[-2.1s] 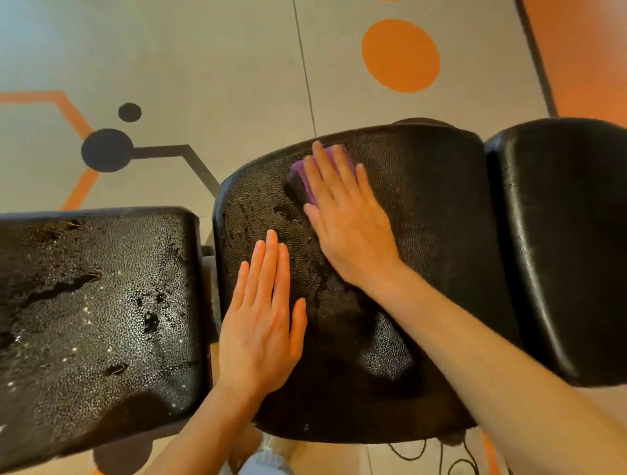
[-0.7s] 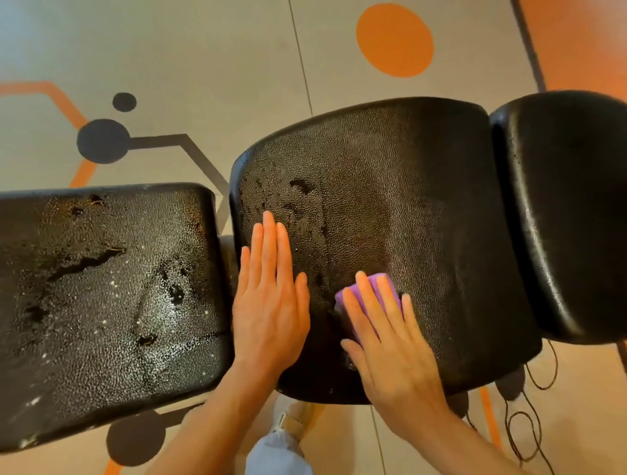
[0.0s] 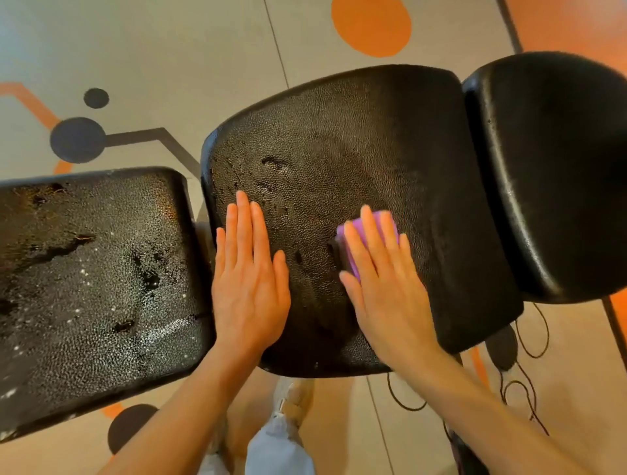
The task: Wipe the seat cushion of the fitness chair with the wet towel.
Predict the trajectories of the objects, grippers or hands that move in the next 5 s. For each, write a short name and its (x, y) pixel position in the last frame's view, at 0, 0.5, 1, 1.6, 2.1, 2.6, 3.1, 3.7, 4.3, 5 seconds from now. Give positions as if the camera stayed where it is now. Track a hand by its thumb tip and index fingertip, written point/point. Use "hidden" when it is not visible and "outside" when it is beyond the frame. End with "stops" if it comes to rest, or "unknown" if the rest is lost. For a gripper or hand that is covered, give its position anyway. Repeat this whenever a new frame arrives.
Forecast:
purple and gray towel: (364, 239) (357, 317) (333, 301) (251, 160) (262, 114) (214, 144) (233, 240) (227, 203) (249, 302) (258, 223)
left hand: (276, 249)/(249, 203) (275, 248)/(249, 203) (209, 246)/(186, 189) (170, 241)/(145, 189) stops
right hand: (345, 271)/(354, 224) (336, 350)/(335, 301) (315, 333)/(319, 286) (235, 190)/(246, 142) (254, 137)/(250, 92) (204, 176)/(201, 143) (222, 277)/(210, 234) (216, 237)/(209, 191) (244, 342)/(232, 294) (247, 254)/(243, 209)

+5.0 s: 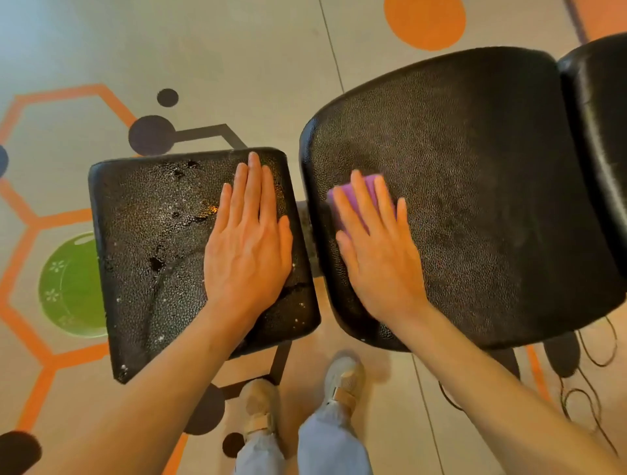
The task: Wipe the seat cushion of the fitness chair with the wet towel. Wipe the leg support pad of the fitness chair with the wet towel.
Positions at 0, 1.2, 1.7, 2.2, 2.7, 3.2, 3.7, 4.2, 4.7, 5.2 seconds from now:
purple and gray towel: (358, 200) (337, 206) (412, 309) (556, 385) (575, 341) (616, 301) (612, 306) (547, 338) (470, 347) (534, 329)
left hand: (281, 212)/(260, 163) (283, 213)/(262, 163) (357, 285)/(362, 227) (433, 357)/(468, 322) (456, 342)/(488, 311) (470, 346)/(508, 318) (458, 342)/(496, 314) (437, 334)/(478, 304) (421, 337)/(461, 314) (424, 341)/(468, 318)
right hand: (346, 230)/(344, 187) (321, 245)/(323, 197) (404, 332)/(422, 287) (554, 387)/(588, 371) (581, 346)/(603, 330) (612, 308)/outside (602, 312)/(626, 309) (528, 343)/(559, 341) (455, 346)/(498, 354) (521, 331)/(553, 337)

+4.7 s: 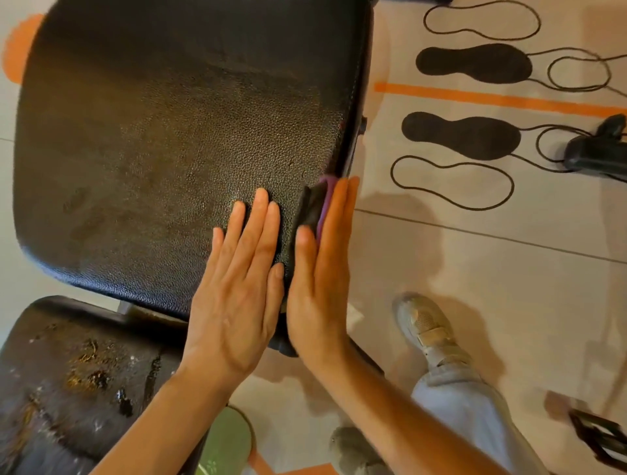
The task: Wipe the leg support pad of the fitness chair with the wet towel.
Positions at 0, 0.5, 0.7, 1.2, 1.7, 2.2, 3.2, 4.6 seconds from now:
purple and gray towel: (315, 208) (343, 119) (325, 166) (276, 295) (335, 205) (326, 229) (96, 329) (71, 346)
left hand: (278, 258)/(273, 199) (274, 260)/(271, 199) (277, 260)/(271, 201) (232, 324)/(240, 262) (228, 323)/(235, 261) (203, 341)/(199, 277) (60, 426)/(32, 374) (62, 424)/(41, 372)
right hand: (305, 225)/(339, 178) (334, 137)/(365, 100) unknown

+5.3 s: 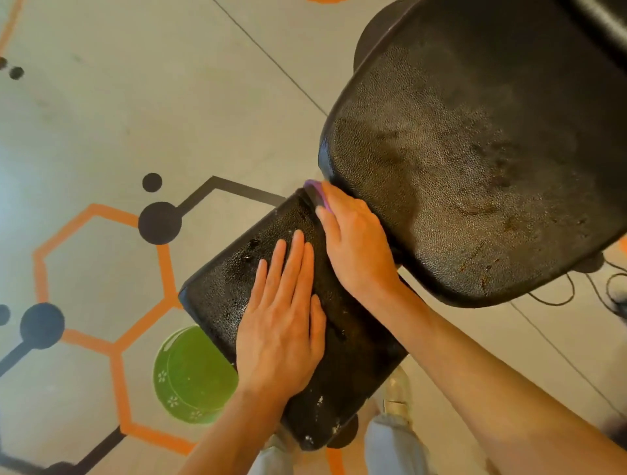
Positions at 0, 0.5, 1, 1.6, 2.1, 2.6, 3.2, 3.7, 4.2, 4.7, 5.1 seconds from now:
purple and gray towel: (315, 196) (375, 268) (362, 340) (408, 309) (383, 320) (314, 361) (339, 228) (329, 264) (312, 293) (299, 206) (304, 221)
left hand: (316, 293)/(307, 243) (303, 306)/(309, 254) (298, 303)/(309, 255) (297, 301)/(309, 255) (301, 303)/(309, 253) (241, 283)/(242, 233) (238, 281)/(244, 234) (196, 269)/(216, 248) (195, 270)/(215, 249) (192, 271)/(208, 241) (186, 279)/(199, 242)
right hand: (321, 206)/(311, 180) (379, 283)/(388, 249) (329, 353)/(360, 314) (387, 318)/(420, 288) (353, 329)/(382, 292) (278, 384)/(307, 337) (314, 244)/(335, 206) (310, 294)/(315, 245) (292, 324)/(291, 274) (290, 219)/(300, 177) (287, 239)/(301, 196)

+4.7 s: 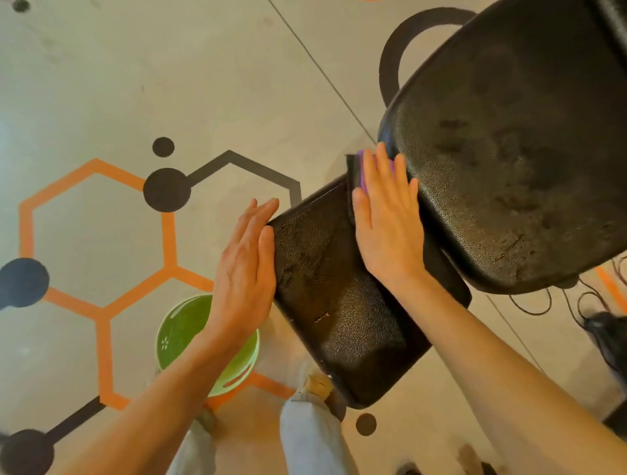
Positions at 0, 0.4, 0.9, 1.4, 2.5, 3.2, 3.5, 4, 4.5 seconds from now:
purple and gray towel: (367, 178) (375, 193) (294, 259) (324, 287) (341, 167) (320, 179) (290, 201) (259, 225) (306, 195)
left hand: (264, 225)/(273, 201) (257, 232)/(264, 200) (259, 234)/(266, 198) (255, 232)/(256, 196) (258, 241)/(255, 201) (241, 237)/(207, 197) (230, 257)/(214, 213) (221, 265)/(231, 222) (225, 271)/(230, 224)
right hand: (359, 189)/(371, 151) (357, 207)/(373, 169) (274, 282)/(281, 231) (304, 315)/(310, 264) (347, 159)/(346, 148) (319, 159)/(325, 164) (295, 186)/(287, 187) (242, 247)/(243, 224) (308, 196)/(308, 175)

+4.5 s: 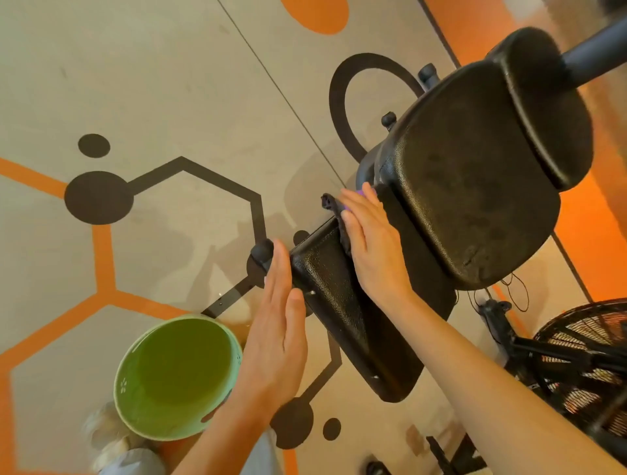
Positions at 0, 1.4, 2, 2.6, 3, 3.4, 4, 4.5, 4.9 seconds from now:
purple and gray towel: (340, 212) (441, 389) (452, 332) (436, 341) (426, 366) (419, 381) (408, 379) (396, 374) (392, 370)
left hand: (298, 286)/(281, 239) (427, 354)/(446, 316) (417, 348)/(430, 323) (416, 349)/(430, 324) (413, 346)/(426, 320) (415, 348)/(427, 321) (347, 302)/(375, 271) (325, 287)/(350, 249) (323, 279)/(350, 246)
right hand: (347, 212)/(339, 193) (462, 388)/(460, 365) (453, 342)/(455, 321) (435, 355)/(444, 333) (430, 384)/(425, 354) (418, 392)/(431, 369) (406, 394)/(424, 371) (379, 378)/(404, 361) (373, 371)/(395, 356)

